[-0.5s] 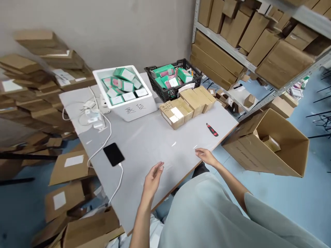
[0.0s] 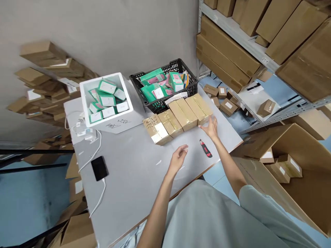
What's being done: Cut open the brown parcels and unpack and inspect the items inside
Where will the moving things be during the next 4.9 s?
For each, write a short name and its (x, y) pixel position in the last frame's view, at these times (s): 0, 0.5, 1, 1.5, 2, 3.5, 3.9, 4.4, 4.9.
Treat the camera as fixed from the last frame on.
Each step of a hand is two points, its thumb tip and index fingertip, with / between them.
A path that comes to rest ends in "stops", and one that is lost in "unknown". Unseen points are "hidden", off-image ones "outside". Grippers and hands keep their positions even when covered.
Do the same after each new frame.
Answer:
long taped brown parcel with white label: (200, 109) (200, 109) (216, 139) (163, 172) (162, 172) (164, 165) (165, 161) (163, 163) (167, 168)
left hand: (188, 150)/(187, 146) (195, 142)/(194, 139) (176, 160)/(176, 156) (146, 181)/(147, 177) (151, 193)/(143, 183) (152, 182)/(148, 175) (154, 184)/(154, 179) (153, 190)/(150, 182) (149, 185)/(146, 179)
right hand: (198, 125)/(208, 117) (200, 122)/(210, 112) (218, 156)/(228, 142) (179, 184)/(169, 165) (175, 184)/(176, 163) (173, 163)/(175, 156) (176, 168)/(182, 157) (176, 171)/(178, 158) (176, 165)/(178, 155)

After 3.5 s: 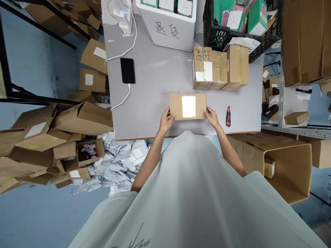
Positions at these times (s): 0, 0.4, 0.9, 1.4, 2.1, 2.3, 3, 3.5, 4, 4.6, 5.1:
long taped brown parcel with white label: (187, 107) (188, 104) (189, 104) (189, 111) (188, 112) (189, 112) (189, 113) (188, 116) (188, 116) (191, 113) (189, 117)
left hand: (176, 113)/(172, 106) (175, 116)/(174, 113) (175, 119)/(173, 112) (173, 114)/(171, 108) (174, 111)/(171, 112) (174, 110)/(171, 112) (165, 116)/(173, 118) (173, 116)/(172, 114) (172, 115)/(172, 116) (177, 120)/(176, 120) (174, 114)/(174, 116)
right hand: (203, 109)/(202, 106) (201, 115)/(205, 111) (203, 117)/(205, 109) (205, 113)/(206, 107) (205, 113)/(205, 114) (205, 113)/(206, 115) (202, 125)/(201, 120) (205, 112)/(205, 119) (204, 115)/(203, 117) (200, 126)/(203, 117) (204, 112)/(205, 118)

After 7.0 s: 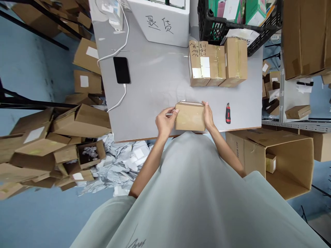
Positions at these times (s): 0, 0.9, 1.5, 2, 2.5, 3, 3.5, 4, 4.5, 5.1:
long taped brown parcel with white label: (190, 116) (189, 114) (176, 119) (185, 110) (186, 110) (191, 110) (192, 114) (193, 115) stops
red and black utility knife: (228, 114) (228, 114) (228, 114) (228, 114) (228, 114) (228, 114) (228, 110) (223, 105) (185, 117) (184, 117)
left hand: (177, 109)/(175, 108) (179, 101)/(180, 101) (155, 102)/(155, 102) (172, 106)/(169, 101) (166, 105)/(163, 102) (176, 120)/(173, 115) (180, 122)/(168, 108) (183, 121)/(178, 109) stops
right hand: (208, 102)/(200, 99) (210, 103)/(202, 107) (194, 113)/(194, 118) (199, 114)/(199, 109) (207, 111)/(203, 116) (211, 116)/(208, 118) (226, 114)/(228, 110) (220, 106)/(220, 108) (183, 119)/(188, 118) (182, 119)/(188, 117)

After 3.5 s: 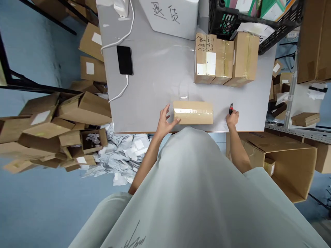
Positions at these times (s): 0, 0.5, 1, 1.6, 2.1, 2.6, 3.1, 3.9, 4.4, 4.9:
red and black utility knife: (231, 111) (225, 106) (182, 116) (180, 115) (178, 115) (180, 115) (206, 100) (263, 87) (274, 87) (218, 118)
row of three taped brown parcels: (224, 60) (224, 60) (224, 60) (224, 60) (224, 60) (224, 60) (224, 60) (237, 70) (247, 61) (247, 61)
left hand: (180, 119)/(170, 104) (183, 119)/(179, 106) (184, 119)/(181, 106) (185, 120)/(181, 105) (185, 119)/(182, 105) (185, 119)/(181, 105) (179, 106)/(176, 98) (210, 77)/(209, 77) (219, 75)/(215, 73) (178, 120)/(169, 107)
right hand: (229, 115)/(231, 111) (223, 107)/(223, 108) (183, 117)/(189, 117) (181, 117)/(188, 115) (184, 115)/(186, 114) (182, 117)/(187, 115) (204, 103)/(207, 104) (260, 86)/(257, 87) (271, 88)/(272, 85) (215, 119)/(214, 119)

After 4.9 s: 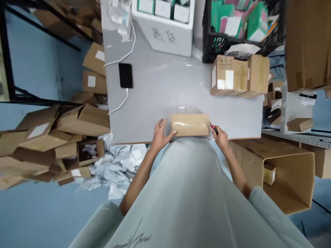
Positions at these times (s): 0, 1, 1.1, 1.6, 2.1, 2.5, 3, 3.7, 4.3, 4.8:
long taped brown parcel with white label: (190, 125) (192, 124) (193, 125) (193, 125) (192, 124) (194, 126) (190, 123) (193, 118) stops
red and black utility knife: (214, 128) (181, 126) (181, 127) (183, 127) (227, 126) (219, 131) (222, 135) (200, 129) (184, 130) (183, 129)
left hand: (175, 132)/(166, 119) (178, 135)/(176, 117) (178, 135)/(176, 117) (178, 134)/(177, 117) (179, 132)/(176, 117) (188, 135)/(187, 114) (202, 135)/(210, 112) (183, 127)/(173, 108) (177, 116)/(178, 112) (177, 115)/(179, 112)
right hand: (211, 129)/(210, 128) (177, 129)/(185, 126) (177, 129)/(185, 126) (182, 127)/(188, 126) (223, 128)/(230, 126) (216, 130)/(216, 135) (221, 132)/(217, 137) (196, 130)/(196, 132) (182, 133)/(181, 125) (181, 132)/(181, 126)

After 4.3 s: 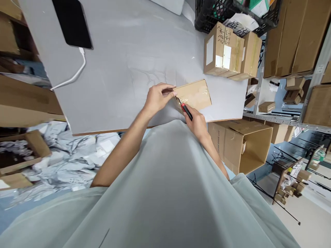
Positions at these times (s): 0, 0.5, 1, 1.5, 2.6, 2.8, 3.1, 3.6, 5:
red and black utility knife: (186, 110) (185, 109) (185, 113) (194, 123) (209, 99) (209, 99) (209, 99) (212, 108) (208, 102)
left hand: (176, 94)/(177, 89) (176, 93)/(178, 89) (175, 92)/(177, 88) (174, 93)/(176, 88) (204, 97)/(206, 91) stops
right hand: (185, 113)/(182, 104) (184, 111)/(181, 105) (185, 116)/(183, 111) (194, 126)/(190, 118) (210, 102)/(208, 94) (210, 103)/(209, 94) (211, 105)/(210, 96) (213, 113)/(212, 105) (210, 108)/(210, 97)

